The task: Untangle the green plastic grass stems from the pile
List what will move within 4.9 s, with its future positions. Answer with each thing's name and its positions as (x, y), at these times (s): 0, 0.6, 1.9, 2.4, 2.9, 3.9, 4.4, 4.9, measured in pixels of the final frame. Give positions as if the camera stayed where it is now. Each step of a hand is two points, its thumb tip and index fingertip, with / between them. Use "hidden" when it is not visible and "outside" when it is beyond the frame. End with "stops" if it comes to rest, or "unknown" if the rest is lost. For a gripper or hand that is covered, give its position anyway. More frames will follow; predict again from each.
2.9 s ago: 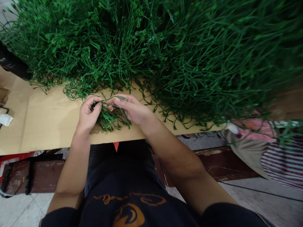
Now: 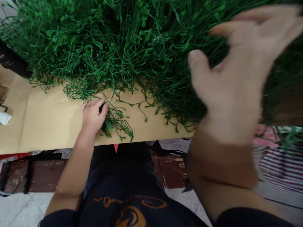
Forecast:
bunch of green plastic grass stems: (114, 120) (116, 119) (118, 114) (107, 127) (125, 125) (132, 135) (124, 137) (123, 132)
left hand: (108, 104)/(105, 111) (115, 109)/(111, 102) (109, 104)/(108, 103) (108, 118)/(104, 97) (95, 105)/(97, 89) unknown

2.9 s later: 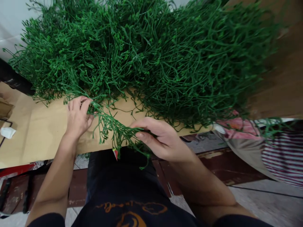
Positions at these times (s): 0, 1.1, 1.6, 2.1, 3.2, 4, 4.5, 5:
bunch of green plastic grass stems: (116, 129) (122, 137) (115, 139) (116, 136) (109, 125) (109, 128) (109, 124) (110, 125)
right hand: (135, 134)/(128, 134) (142, 138)/(137, 139) (131, 137)/(129, 139) (130, 131)/(127, 131) (119, 112)/(119, 111) (109, 120)/(112, 118) (114, 112)/(114, 113) (113, 113)/(114, 114)

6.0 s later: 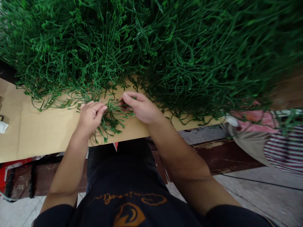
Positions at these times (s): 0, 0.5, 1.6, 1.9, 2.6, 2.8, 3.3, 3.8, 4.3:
bunch of green plastic grass stems: (111, 118) (110, 118) (105, 115) (106, 116) (104, 116) (105, 116) (104, 111) (105, 116) (105, 117)
left hand: (106, 106)/(105, 113) (107, 107)/(105, 114) (97, 103)/(96, 112) (100, 103)/(97, 113) (99, 103)/(96, 113) (99, 102)/(98, 112) (97, 99)/(97, 109) (98, 101)/(99, 111) (99, 102)/(99, 111)
right hand: (123, 96)/(122, 104) (115, 107)/(116, 108) (179, 76)/(156, 81) unknown

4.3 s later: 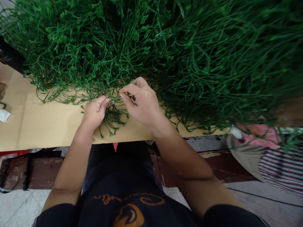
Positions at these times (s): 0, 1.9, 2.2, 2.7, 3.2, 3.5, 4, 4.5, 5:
bunch of green plastic grass stems: (113, 115) (110, 112) (108, 112) (103, 107) (105, 112) (103, 113) (106, 116) (113, 116) (113, 116)
left hand: (109, 99)/(106, 108) (103, 94)/(102, 105) (101, 94)/(100, 105) (96, 89)/(94, 101) (96, 90)/(97, 103) (94, 89)/(97, 103) (107, 95)/(104, 107) (116, 105)/(113, 106) (111, 104)/(110, 106)
right hand: (121, 95)/(120, 97) (133, 90)/(132, 74) (112, 96)/(118, 102) (105, 162)/(116, 164) (141, 93)/(140, 84) (108, 103)/(110, 108) (109, 106)/(114, 107) (116, 98)/(118, 97) (120, 112)/(124, 119)

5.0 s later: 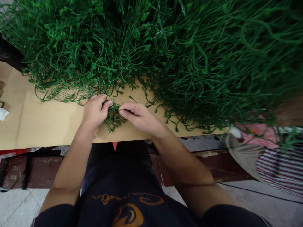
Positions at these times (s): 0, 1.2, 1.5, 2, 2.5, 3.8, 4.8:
bunch of green plastic grass stems: (113, 115) (112, 113) (110, 114) (108, 114) (110, 112) (111, 112) (104, 104)
left hand: (111, 102)/(110, 105) (108, 98)/(107, 101) (108, 99)/(107, 103) (103, 96)/(101, 103) (108, 94)/(104, 103) (109, 95)/(104, 104) (101, 88)/(97, 101)
right hand: (120, 111)/(124, 117) (116, 98)/(118, 103) (113, 108)/(125, 115) unknown

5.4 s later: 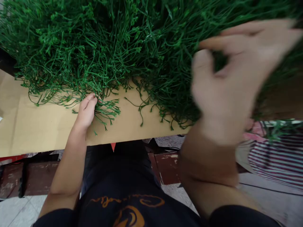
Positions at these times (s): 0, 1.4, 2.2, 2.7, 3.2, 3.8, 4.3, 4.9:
bunch of green plastic grass stems: (105, 109) (107, 107) (113, 111) (103, 103) (107, 104) (106, 105) (100, 100) (106, 104)
left hand: (97, 95)/(98, 102) (107, 103)/(105, 100) (112, 104)/(110, 105) (97, 94)/(96, 98) (102, 95)/(102, 99) (102, 96)/(103, 100) (93, 90)/(94, 97) (99, 93)/(99, 101)
right hand: (174, 71)/(161, 74) (112, 101)/(120, 109) (120, 117)/(123, 126) (111, 152)/(114, 161) (148, 83)/(144, 74) (111, 101)/(115, 106) (93, 163)/(106, 167) (153, 83)/(147, 82)

